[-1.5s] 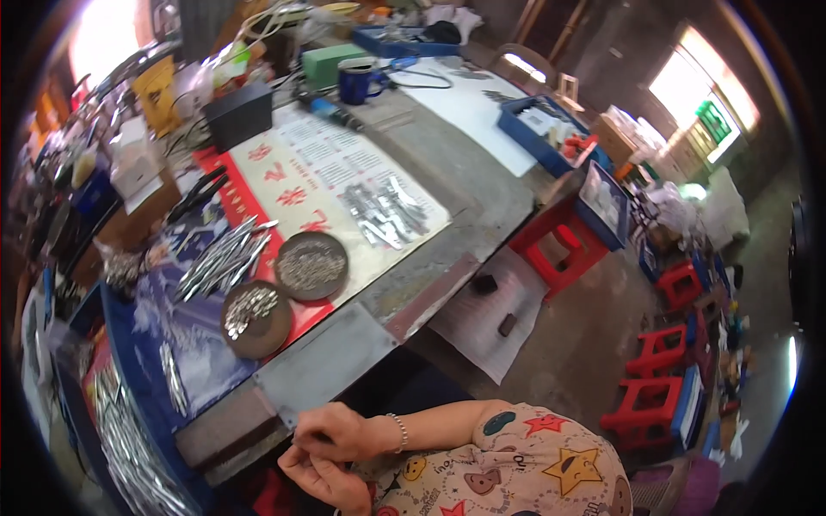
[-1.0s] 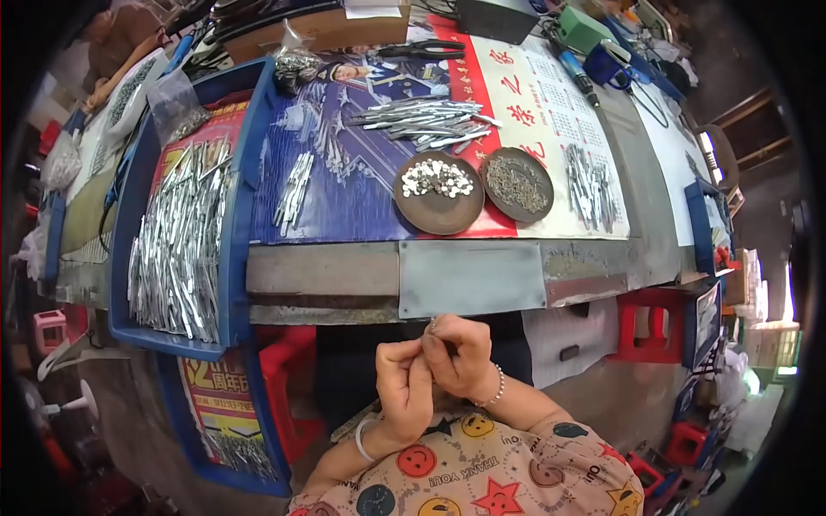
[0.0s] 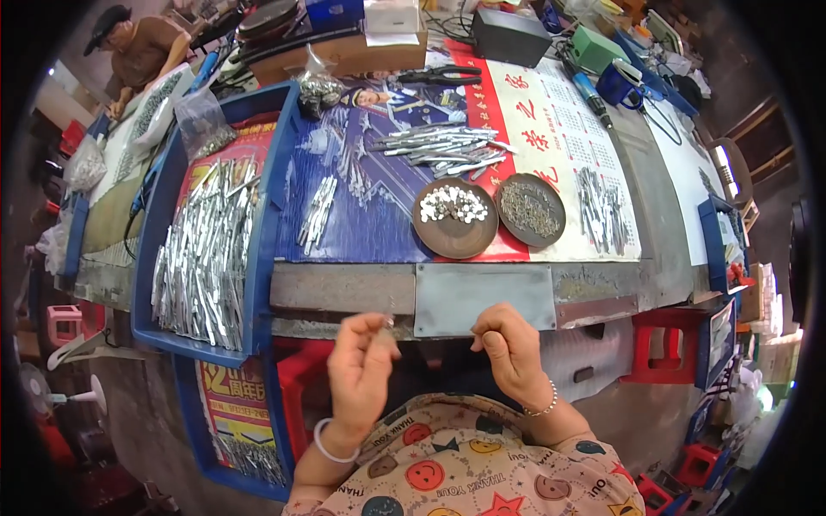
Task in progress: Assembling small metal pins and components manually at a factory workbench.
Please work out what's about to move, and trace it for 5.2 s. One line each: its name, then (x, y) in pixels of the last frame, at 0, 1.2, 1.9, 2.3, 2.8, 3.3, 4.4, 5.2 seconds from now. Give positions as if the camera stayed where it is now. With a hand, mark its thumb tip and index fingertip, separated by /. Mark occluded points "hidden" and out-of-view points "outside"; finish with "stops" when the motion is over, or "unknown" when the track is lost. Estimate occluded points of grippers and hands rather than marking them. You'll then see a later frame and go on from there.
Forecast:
slim silver metal rod: hidden hidden hidden hidden hidden hidden (400, 356) (440, 381)
left hand: (385, 337)/(383, 321) (319, 218)/(307, 193) (306, 211)/(297, 212) (320, 178)/(318, 168) (434, 128)/(431, 125) (428, 99)/(420, 98) (397, 366)/(400, 352) (433, 389)/(442, 379)
right hand: (482, 332)/(480, 334) (482, 330)/(488, 327) (481, 329)/(488, 326) (476, 333)/(485, 330) (474, 338)/(483, 335) (471, 330)/(480, 329) outside (541, 224)/(544, 206)

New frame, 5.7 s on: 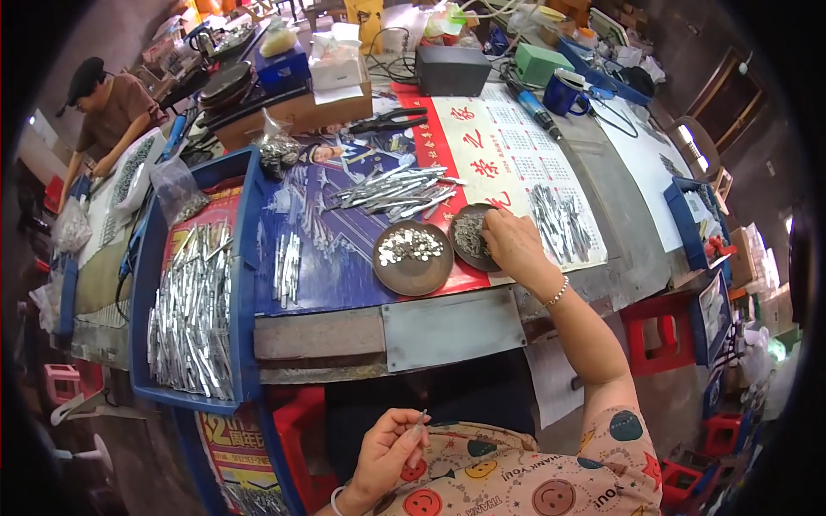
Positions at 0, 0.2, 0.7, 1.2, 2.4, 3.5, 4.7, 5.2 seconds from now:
slim silver metal rod: (421, 421) (420, 423) (436, 422) (519, 368) (444, 375) (391, 346) (403, 370) (426, 380)
left hand: (416, 429)/(424, 417) (415, 435)/(424, 423) (430, 430)/(439, 426) (509, 377)/(517, 378) (429, 379)/(449, 379) (380, 360)/(408, 369) (395, 381)/(414, 387) (423, 388)/(438, 386)
right hand: (488, 230)/(494, 228) (487, 224)/(495, 222) (490, 215)/(493, 214) (478, 216)/(481, 215) (456, 381)/(456, 376) (404, 376)/(408, 371) (417, 399)/(427, 387) (438, 400)/(447, 392)

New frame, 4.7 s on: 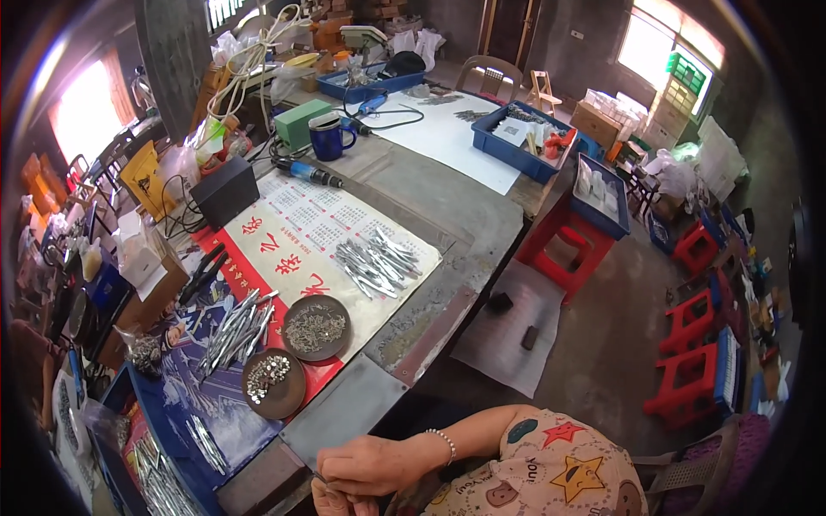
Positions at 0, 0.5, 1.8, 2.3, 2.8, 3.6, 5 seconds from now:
slim silver metal rod: (316, 475) (337, 473) (354, 479) (353, 482) (361, 490) (349, 488) hidden
left hand: (319, 485)/(337, 481) (339, 480)/(351, 470) (359, 490)/(359, 480) (357, 497)/(356, 486) (364, 505)/(363, 494) (357, 498)/(351, 492) (356, 485)/(349, 474)
right hand: (344, 488)/(340, 477) (356, 481)/(361, 471) outside (379, 489)/(370, 486) (297, 374)/(293, 371) (303, 395)/(307, 389) (368, 484)/(368, 481)

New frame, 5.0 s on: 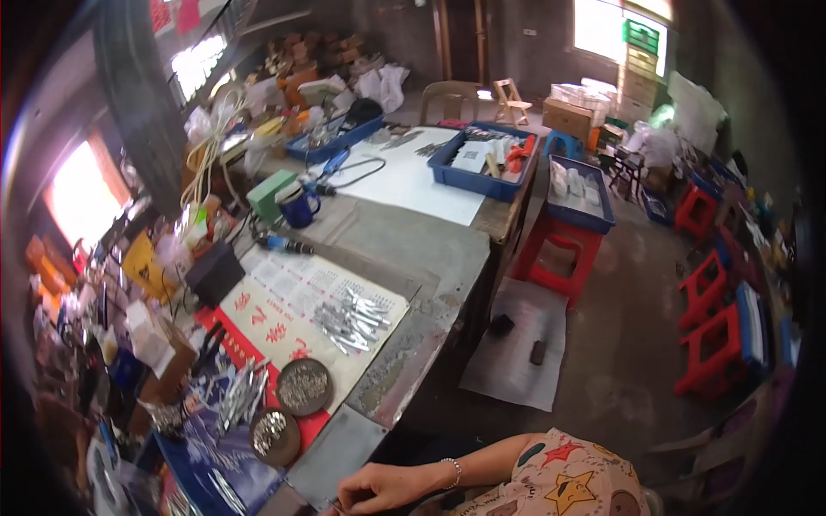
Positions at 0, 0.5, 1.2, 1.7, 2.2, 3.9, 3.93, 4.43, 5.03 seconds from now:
slim silver metal rod: hidden (350, 499) (359, 494) (343, 501) (341, 505) outside stops
left hand: (345, 514)/(339, 505) (359, 511)/(352, 500) (371, 507)/(359, 497) (358, 512)/(342, 505) (356, 515)/(342, 511) outside stops
right hand: (351, 512)/(352, 510) (370, 507)/(363, 502) (366, 499)/(366, 490) (351, 504)/(347, 499) (347, 510)/(341, 505) (342, 511)/(324, 480) (340, 498)/(325, 463) outside/(357, 512) (341, 515)/(358, 510)

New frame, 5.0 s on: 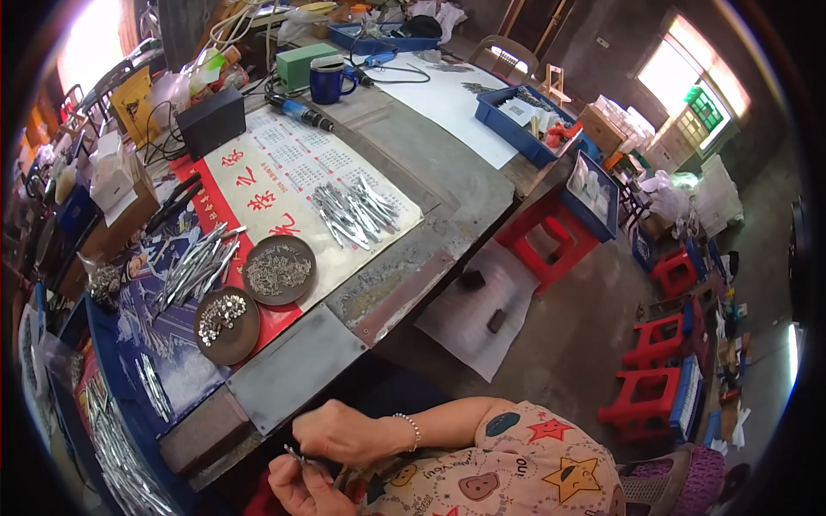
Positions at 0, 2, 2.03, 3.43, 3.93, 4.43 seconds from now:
slim silver metal rod: (296, 455) (304, 443) (303, 442) (331, 442) (340, 452) (318, 441)
left hand: (306, 469)/(296, 459) (315, 458)/(298, 448) (315, 458)/(298, 449) (329, 450)/(341, 440) (333, 452)/(345, 441) (315, 453)/(323, 449)
right hand: (302, 454)/(315, 447) (304, 447)/(301, 433) (305, 447)/(298, 432) (311, 424)/(338, 433) (325, 438)/(344, 440) (307, 416)/(334, 441)

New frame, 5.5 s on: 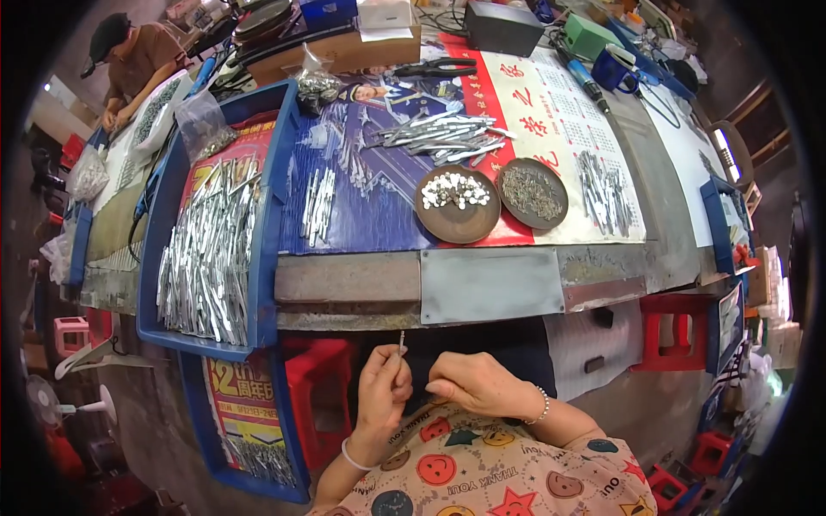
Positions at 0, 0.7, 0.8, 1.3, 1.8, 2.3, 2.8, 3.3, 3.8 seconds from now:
slim silver metal rod: (401, 346) (441, 358) (441, 355) (454, 360) (470, 378) (468, 369) (469, 340) (343, 187) hidden
left hand: (396, 355)/(401, 353) (436, 383)/(431, 366) (438, 382)/(434, 366) (447, 378)/(446, 367) (458, 383)/(479, 380) (464, 378)/(471, 367) (458, 356)/(458, 338) (342, 202)/(337, 190) (329, 202)/(321, 183)
right hand: (432, 387)/(439, 381) (434, 371)/(446, 367) (436, 367)/(447, 369) (454, 352)/(461, 361) (479, 345)/(483, 365) (474, 341)/(482, 352) (483, 327)/(483, 334) (516, 351)/(525, 349) (526, 345)/(520, 332)

